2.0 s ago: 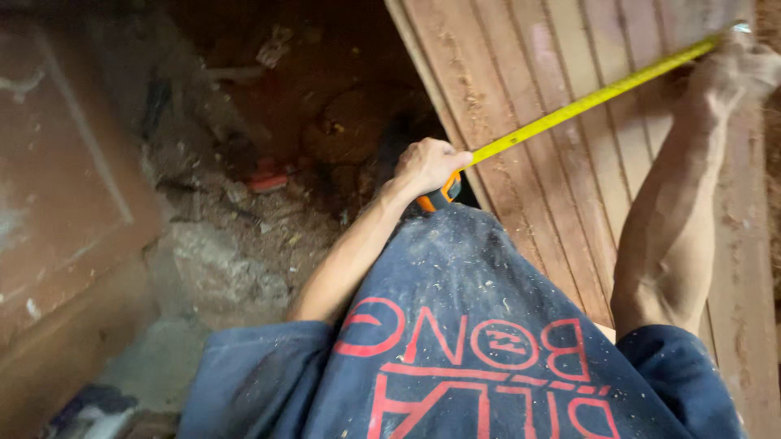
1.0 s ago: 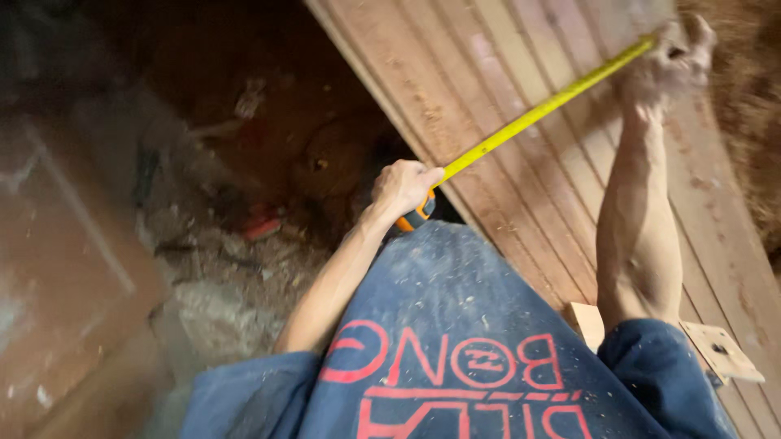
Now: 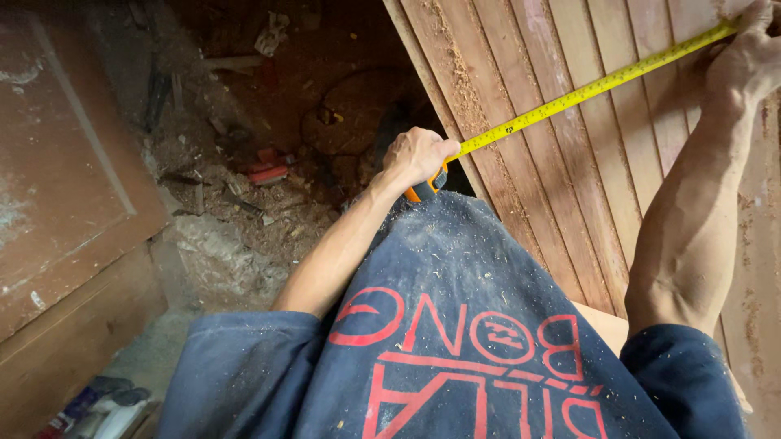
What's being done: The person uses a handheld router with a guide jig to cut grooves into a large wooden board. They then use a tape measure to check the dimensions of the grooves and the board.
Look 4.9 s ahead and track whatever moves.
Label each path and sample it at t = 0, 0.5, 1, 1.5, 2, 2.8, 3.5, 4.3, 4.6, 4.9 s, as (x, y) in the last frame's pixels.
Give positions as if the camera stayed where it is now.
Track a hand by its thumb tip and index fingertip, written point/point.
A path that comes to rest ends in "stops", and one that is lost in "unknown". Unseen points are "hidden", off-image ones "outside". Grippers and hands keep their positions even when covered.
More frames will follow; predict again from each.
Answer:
orange and black tape measure with yellow blade: (427, 184) (427, 179) (419, 178) (424, 189) (456, 177) (506, 275) (517, 402) (538, 420) (535, 413) (541, 423)
left hand: (455, 146)/(445, 155) (457, 144)/(442, 158) (450, 145)/(433, 155) (453, 153)/(438, 163) (486, 139)/(474, 147) (598, 245)/(580, 241) (621, 278)/(615, 269) (613, 266)/(619, 262) (612, 265)/(619, 260) (608, 254)/(608, 244)
right hand: (765, 5)/(737, 17) (719, 51)/(736, 44) (618, 144)/(623, 143) (617, 139)/(621, 140) (569, 145)/(575, 133) (539, 279)/(532, 266) (545, 403)/(536, 396) (560, 421)/(551, 412) (556, 416)/(548, 406) (569, 428)/(559, 419)

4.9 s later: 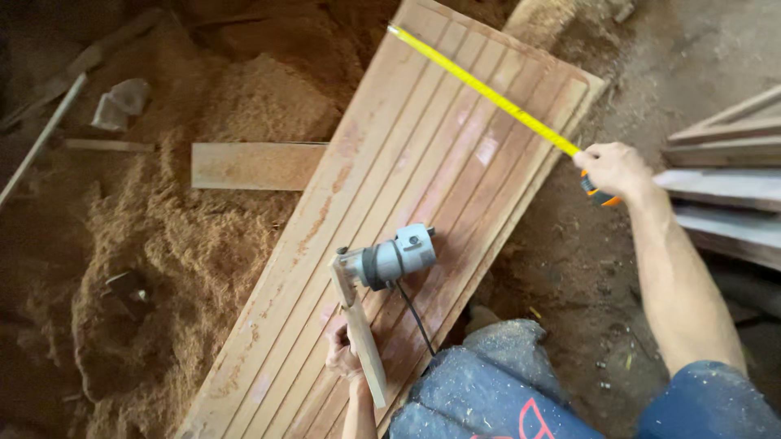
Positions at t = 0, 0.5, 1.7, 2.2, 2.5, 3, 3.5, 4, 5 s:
orange and black tape measure with yellow blade: (599, 187) (620, 170) (491, 292) (441, 357) (411, 414) (423, 382) (574, 306) (531, 198) (582, 229)
large grooved reddish wooden board: (311, 348) (311, 348) (312, 350) (302, 374) (285, 419) outside stops
left hand: (354, 322)/(349, 323) (352, 321)/(351, 324) (266, 300)/(250, 301) (237, 352)/(221, 351) (217, 392)/(197, 389) (371, 341)/(363, 321) (376, 215)/(372, 212) (472, 249)/(443, 229) (471, 249)/(441, 229)
right hand: (577, 157)/(581, 160) (597, 139)/(605, 143) (483, 261)/(489, 274) (436, 333)/(440, 337) (406, 382)/(413, 390) (399, 350)/(411, 356) (551, 281)/(550, 279) (506, 170)/(514, 176) (559, 202)/(567, 205)

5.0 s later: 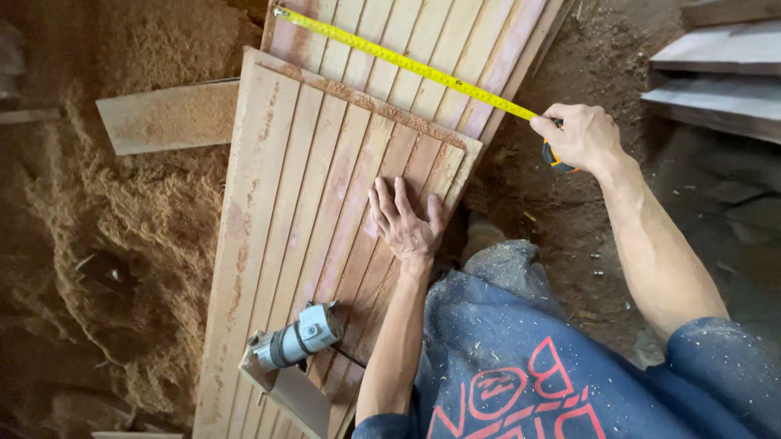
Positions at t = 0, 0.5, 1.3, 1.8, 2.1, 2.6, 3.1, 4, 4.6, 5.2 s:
orange and black tape measure with yellow blade: (560, 154) (556, 151) (543, 214) (527, 210) (533, 214) (573, 113) (604, 120) (607, 100) (579, 129) (526, 222)
left hand: (433, 197)/(396, 179) (432, 196)/(396, 178) (427, 200)/(396, 181) (425, 201)/(396, 182) (425, 203)/(395, 183) (408, 171)/(383, 157) (407, 171)/(384, 157) (407, 171)/(384, 157) (407, 170)/(381, 158) (360, 198)/(335, 185)
right hand: (533, 125)/(543, 124) (533, 121)/(543, 123) (507, 189)/(517, 199) (495, 187)/(507, 192) (500, 189)/(510, 194) (543, 83)/(556, 84) (576, 94)/(592, 94) (593, 85)/(601, 81) (564, 106)/(575, 105) (499, 199)/(511, 193)

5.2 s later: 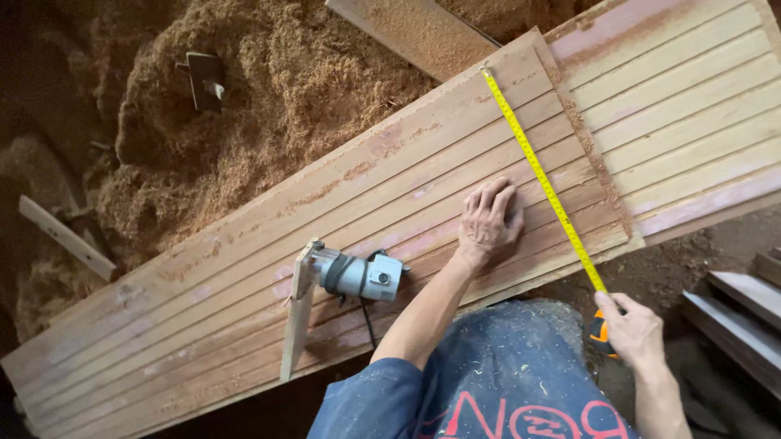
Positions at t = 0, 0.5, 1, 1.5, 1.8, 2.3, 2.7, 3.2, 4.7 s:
orange and black tape measure with yellow blade: (604, 330) (613, 329) (611, 329) (610, 328) (613, 329) (614, 334) (611, 332) (613, 330) (261, 398)
left hand: (516, 211)/(512, 186) (521, 191)/(513, 159) (494, 137)/(500, 89) (492, 130)/(499, 81) (494, 122)/(498, 87) (497, 68)/(489, 65) (499, 68)/(487, 67) (498, 64)/(488, 66) (240, 371)/(258, 371)
right hand: (600, 297)/(604, 299) (614, 298)/(620, 301) (613, 298)/(618, 303) (612, 297)/(618, 303) (618, 302)/(622, 308) (619, 309)/(623, 316) (621, 311)/(624, 318) (616, 302)/(621, 309) (249, 396)/(255, 385)

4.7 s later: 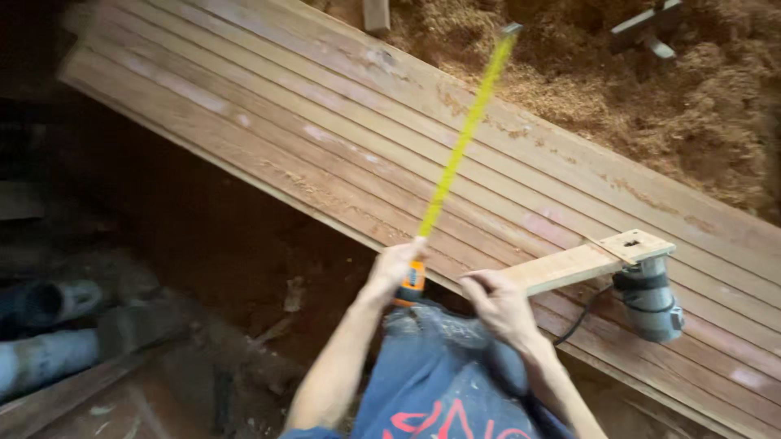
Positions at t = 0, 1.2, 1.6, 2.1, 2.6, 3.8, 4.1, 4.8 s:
orange and black tape measure with yellow blade: (411, 282) (345, 274) (346, 274) (382, 281) (401, 295) (470, 290) (458, 238) (452, 224)
left hand: (423, 244)/(430, 259) (356, 229)/(358, 255) (356, 231)/(358, 257) (396, 233)/(401, 254) (417, 245)/(414, 272) (491, 232)/(487, 266) (458, 196)/(460, 220) (449, 181)/(450, 208)
right hand: (466, 285)/(465, 279) (443, 84)/(449, 81) (442, 86)/(449, 81) (462, 99)/(468, 100) (428, 212)/(428, 225) (549, 142)/(548, 153) (498, 103)/(500, 113) (497, 97)/(503, 108)

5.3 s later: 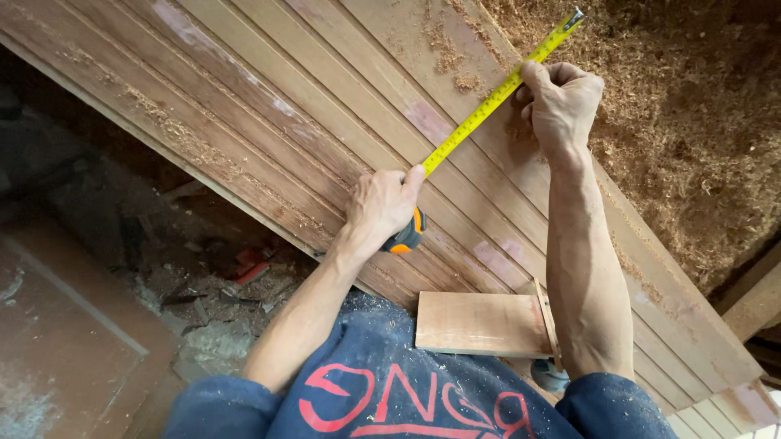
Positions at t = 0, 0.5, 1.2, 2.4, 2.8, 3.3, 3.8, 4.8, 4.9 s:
orange and black tape measure with yellow blade: (405, 232) (406, 231) (405, 231) (406, 231) (406, 231) (407, 232) (407, 231) (399, 284) (401, 285)
left hand: (418, 168)/(407, 197) (420, 167)/(408, 193) (420, 166)/(409, 195) (421, 166)/(409, 193) (420, 165)/(409, 194) (420, 166)/(409, 195) (422, 166)/(409, 193) (417, 262)/(395, 235) (417, 259)/(404, 234)
right hand: (529, 62)/(528, 84) (529, 62)/(528, 84) (529, 63)/(528, 82) (530, 62)/(529, 84) (530, 63)/(529, 83) (530, 62)/(529, 83) (530, 63)/(527, 82) (420, 262)/(416, 245) (412, 287)/(395, 276)

